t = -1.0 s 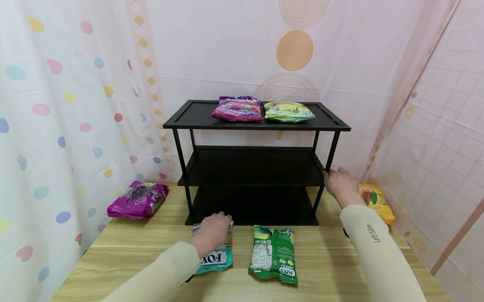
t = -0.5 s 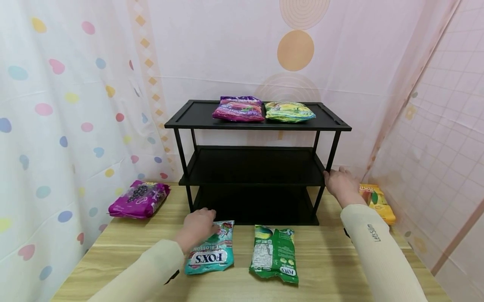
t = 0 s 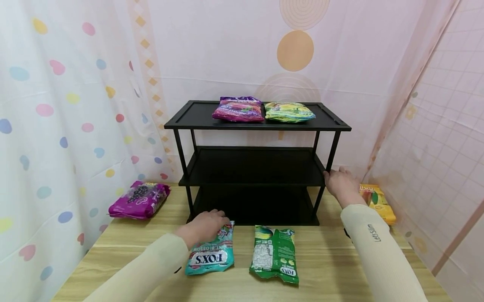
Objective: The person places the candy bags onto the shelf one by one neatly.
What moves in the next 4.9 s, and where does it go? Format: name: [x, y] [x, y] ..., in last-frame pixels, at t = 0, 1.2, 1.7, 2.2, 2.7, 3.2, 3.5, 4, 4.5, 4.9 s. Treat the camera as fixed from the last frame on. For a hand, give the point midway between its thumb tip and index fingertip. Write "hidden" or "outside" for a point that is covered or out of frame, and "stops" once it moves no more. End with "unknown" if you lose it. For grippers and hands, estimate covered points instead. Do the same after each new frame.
left hand: [213, 227] [206, 235] [201, 234] [195, 234] [191, 236] [190, 237] [188, 237] stops

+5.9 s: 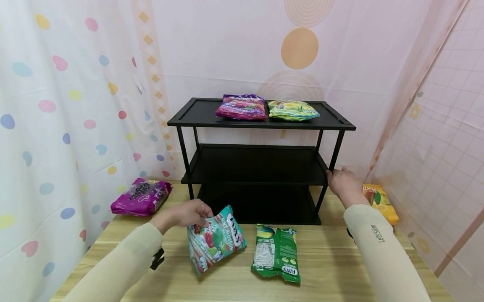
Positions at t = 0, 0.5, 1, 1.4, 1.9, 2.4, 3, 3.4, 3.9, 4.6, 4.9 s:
teal Fox's candy bag: [216, 240] [224, 227] [230, 213] [236, 197] [240, 181] [241, 170] stops
left hand: [199, 223] [205, 213] [208, 201] [212, 187] [215, 172] [216, 164] [212, 165] [217, 164] [230, 182] stops

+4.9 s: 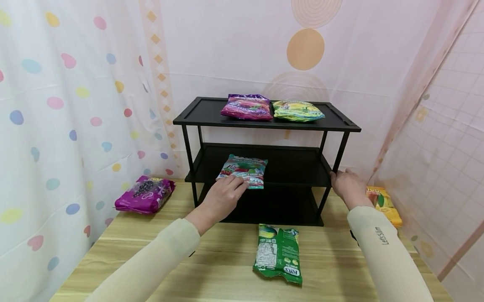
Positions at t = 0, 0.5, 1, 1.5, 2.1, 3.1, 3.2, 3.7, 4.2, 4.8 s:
teal Fox's candy bag: [244, 171] [245, 169] [245, 166] [246, 164] stops
left hand: [234, 185] [238, 182] [238, 183] [239, 185] [240, 185] [240, 184] [240, 184] [240, 184] [233, 181] [214, 177]

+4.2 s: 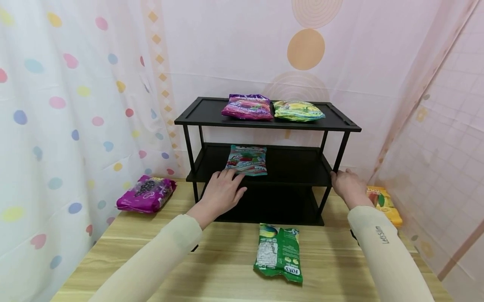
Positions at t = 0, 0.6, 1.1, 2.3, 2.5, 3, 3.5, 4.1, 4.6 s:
left hand: [234, 180] [214, 176] [193, 173] [182, 163] [182, 164] [182, 169] stops
right hand: [321, 174] [321, 174] [321, 175] [322, 174] [322, 174] [320, 172] [322, 171] [316, 201] [296, 219]

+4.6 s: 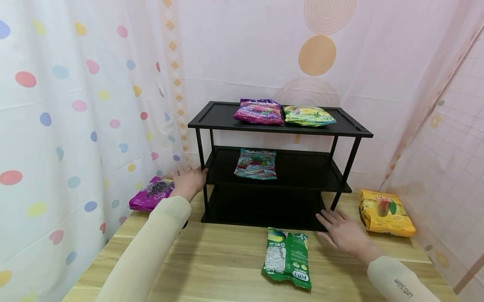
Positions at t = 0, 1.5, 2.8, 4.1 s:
green Fox's candy bag: [287, 258] [276, 254] [271, 234] [280, 230]
right hand: [305, 223] [276, 254] [275, 228] [282, 214]

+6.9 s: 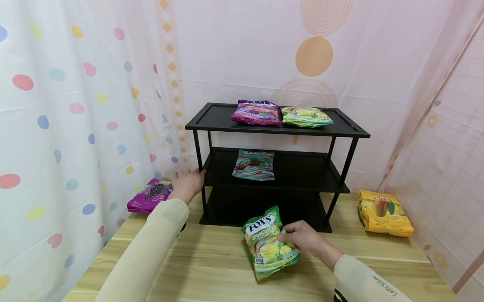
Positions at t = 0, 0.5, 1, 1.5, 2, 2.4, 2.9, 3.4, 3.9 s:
green Fox's candy bag: [270, 243] [268, 233] [274, 217] [288, 199] [298, 186] [303, 181] [302, 176] stops
right hand: [267, 235] [266, 226] [273, 213] [286, 194] [299, 182] [305, 174] [307, 166] [285, 179] [286, 187]

